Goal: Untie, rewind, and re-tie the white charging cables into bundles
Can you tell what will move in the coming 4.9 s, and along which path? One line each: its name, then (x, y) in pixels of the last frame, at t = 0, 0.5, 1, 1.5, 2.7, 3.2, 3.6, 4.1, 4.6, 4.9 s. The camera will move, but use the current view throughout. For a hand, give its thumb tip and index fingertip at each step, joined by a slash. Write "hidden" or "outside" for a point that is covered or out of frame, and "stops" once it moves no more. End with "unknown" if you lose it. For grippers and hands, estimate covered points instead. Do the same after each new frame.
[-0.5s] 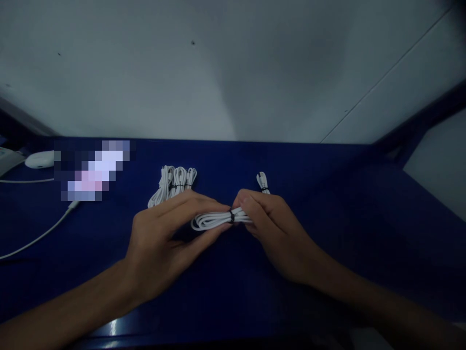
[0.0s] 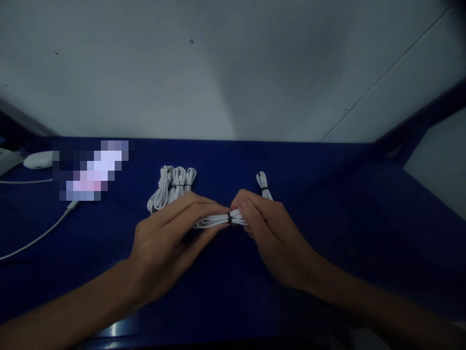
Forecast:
coiled white cable with black tie: (226, 220) (227, 222) (229, 220) (228, 221) (229, 223) (230, 222) (228, 224) (226, 219) (225, 219) (217, 210)
left hand: (222, 225)/(234, 215) (225, 226)/(240, 216) (229, 231)/(240, 213) (229, 229)/(244, 216) (229, 230)/(242, 216) (218, 227)/(237, 214) (218, 227)/(229, 215) (222, 228)/(232, 212) (221, 226)/(229, 214) (221, 218)/(222, 209)
right hand: (236, 196)/(244, 230) (235, 199)/(243, 233) (237, 198)/(239, 227) (237, 197)/(240, 230) (237, 196)/(239, 227) (230, 195)/(227, 210) (227, 199)/(223, 217) (230, 194)/(226, 210) (231, 194)/(226, 213) (223, 209)/(220, 205)

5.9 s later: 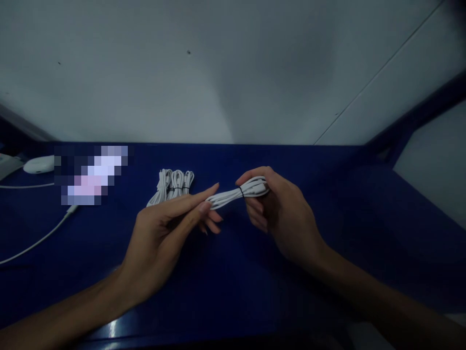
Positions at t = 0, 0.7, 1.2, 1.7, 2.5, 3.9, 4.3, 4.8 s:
coiled white cable with black tie: (238, 193) (237, 191) (236, 194) (236, 194) (237, 197) (214, 212) (213, 206) (213, 203)
left hand: (209, 210)/(222, 187) (214, 211)/(220, 184) (216, 217)/(219, 195) (218, 213)/(220, 194) (222, 219)/(223, 202) (225, 220)/(227, 203) (217, 217)/(222, 201) (217, 215)/(220, 195)
right hand: (260, 165)/(240, 188) (249, 177)/(241, 183) (253, 171)/(239, 186) (241, 183)/(239, 189) (252, 178)/(240, 190) (225, 197)/(222, 197) (226, 193)/(219, 195) (226, 206)/(212, 190)

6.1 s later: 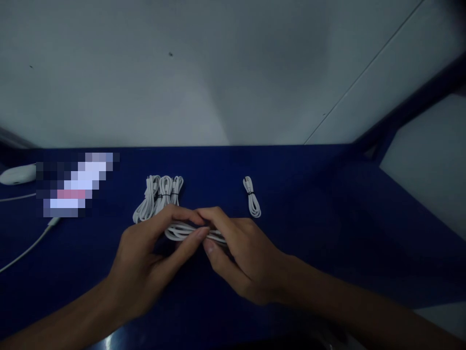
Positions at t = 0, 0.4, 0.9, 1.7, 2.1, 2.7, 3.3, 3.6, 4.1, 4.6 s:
coiled white cable with black tie: (197, 233) (201, 235) (196, 249) (264, 197) (262, 197) (261, 199) (259, 202) (251, 190) stops
coiled white cable with black tie: (165, 194) (165, 194) (165, 194) (165, 194) (165, 194) (165, 194) (161, 197) (163, 197) (185, 195) (221, 211)
slim white cable bundle with black tie: (176, 193) (176, 193) (176, 193) (176, 193) (176, 193) (176, 193) (176, 193) (175, 196) (196, 194) (182, 200)
left hand: (204, 230)/(206, 223) (192, 225)/(202, 230) (184, 226)/(194, 213) (191, 235)/(199, 220) (194, 238)/(203, 221) (154, 191)/(155, 181) (172, 201)/(155, 202) (169, 203)/(158, 208) (184, 207)/(180, 210) (194, 232)/(208, 229)
right hand: (203, 248)/(189, 239) (199, 248)/(204, 249) (195, 262)/(193, 256) (256, 192)/(262, 190) (255, 188)/(261, 188) (255, 191)/(259, 192) (256, 191)/(261, 195) (247, 187)/(252, 193) (203, 202)/(206, 210) (212, 190)/(221, 210)

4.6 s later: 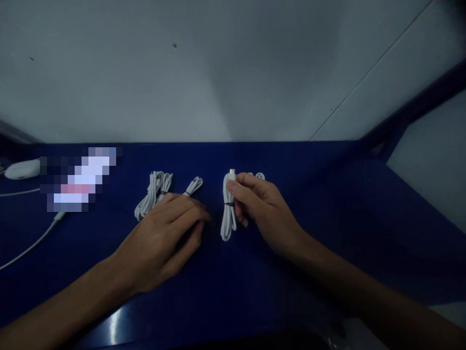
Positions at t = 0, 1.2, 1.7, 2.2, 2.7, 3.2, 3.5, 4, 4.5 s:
coiled white cable with black tie: (229, 205) (220, 202) (212, 199) (212, 199) (205, 203) (204, 205) (200, 207) (203, 205) (201, 202)
slim white cable bundle with black tie: (189, 193) (172, 185) stops
left hand: (201, 225)/(215, 223) (220, 222)/(227, 212) (215, 215)/(219, 214) (215, 218)/(215, 214) (214, 225)/(207, 207) (203, 207)/(214, 206) (205, 208)/(214, 205) (209, 211)/(212, 209) (207, 213)/(205, 204)
right hand: (220, 183)/(229, 203) (223, 185)/(218, 199) (214, 204)/(207, 203) (208, 212)/(212, 208) (209, 212)/(218, 213) (210, 215)/(212, 219) (210, 215)/(210, 222) (208, 216)/(218, 229) (209, 218)/(215, 208)

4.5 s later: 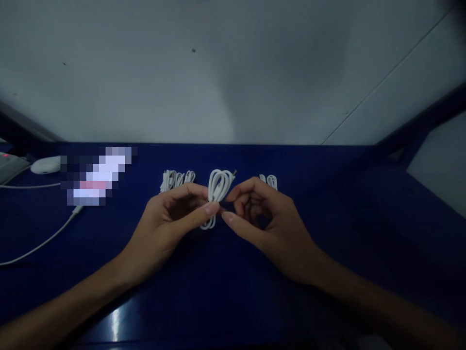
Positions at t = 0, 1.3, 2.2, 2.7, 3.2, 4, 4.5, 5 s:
right hand: (222, 217)/(228, 207) (231, 202)/(229, 207) (231, 203)/(226, 209) (224, 210)/(222, 214) (226, 207)/(224, 213) (230, 200)/(231, 201) (232, 201)/(232, 205) (226, 203)/(227, 208)

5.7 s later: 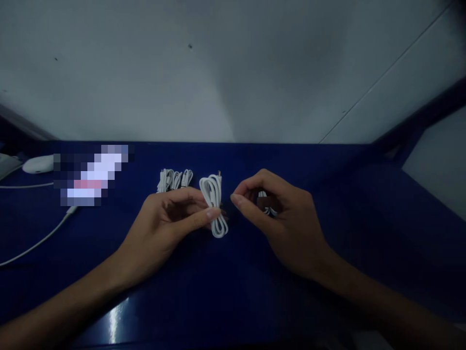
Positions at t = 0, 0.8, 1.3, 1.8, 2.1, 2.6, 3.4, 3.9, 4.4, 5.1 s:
coiled white cable with black tie: (215, 205) (203, 196) (205, 194) (205, 195) (206, 194) (205, 193) (212, 198) (211, 197) (211, 198) (219, 214)
left hand: (223, 217)/(217, 217) (211, 198)/(217, 198) (211, 202)/(211, 204) (214, 204)/(209, 207) (217, 202)/(209, 206) (213, 202)/(208, 207) (219, 209)/(215, 206) (216, 209)/(213, 205) (211, 206)/(211, 203) (233, 230)/(236, 197)
right hand: (234, 197)/(236, 205) (222, 206)/(224, 214) (234, 201)/(234, 208) (231, 204)/(229, 210) (228, 204)/(231, 214) (233, 196)/(228, 195) (234, 197)/(231, 208) (231, 199)/(230, 206) (231, 199)/(229, 202) (227, 209)/(229, 213)

